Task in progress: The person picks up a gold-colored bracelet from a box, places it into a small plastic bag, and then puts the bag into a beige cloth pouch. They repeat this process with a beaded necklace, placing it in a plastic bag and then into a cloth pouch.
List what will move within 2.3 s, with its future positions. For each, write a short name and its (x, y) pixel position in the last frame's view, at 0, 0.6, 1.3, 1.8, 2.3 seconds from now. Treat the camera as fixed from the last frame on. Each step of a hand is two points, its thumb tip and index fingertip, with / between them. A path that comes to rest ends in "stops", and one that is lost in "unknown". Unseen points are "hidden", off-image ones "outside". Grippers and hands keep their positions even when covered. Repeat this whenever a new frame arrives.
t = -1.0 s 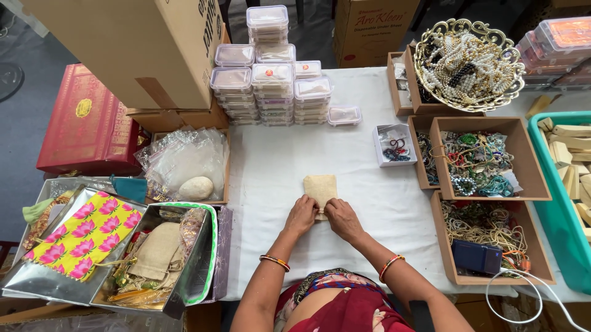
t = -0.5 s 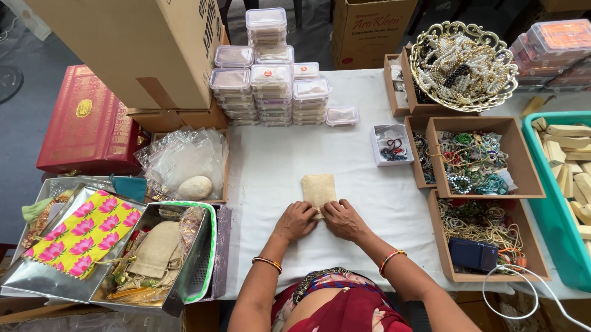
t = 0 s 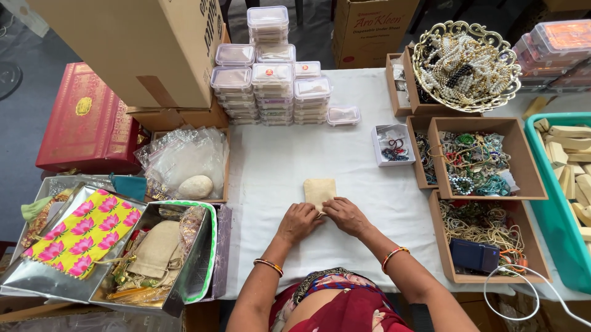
small beige cloth pouch: (319, 196) (324, 209) (326, 207) (327, 223) (332, 224)
left hand: (319, 219)/(315, 214) (323, 202)/(317, 203) (320, 197)/(317, 195) (326, 209)/(321, 210) (332, 214)/(324, 207)
right hand: (328, 215)/(324, 208) (329, 204)/(331, 204) (328, 198)/(333, 195) (328, 208)/(330, 205) (332, 199)/(334, 206)

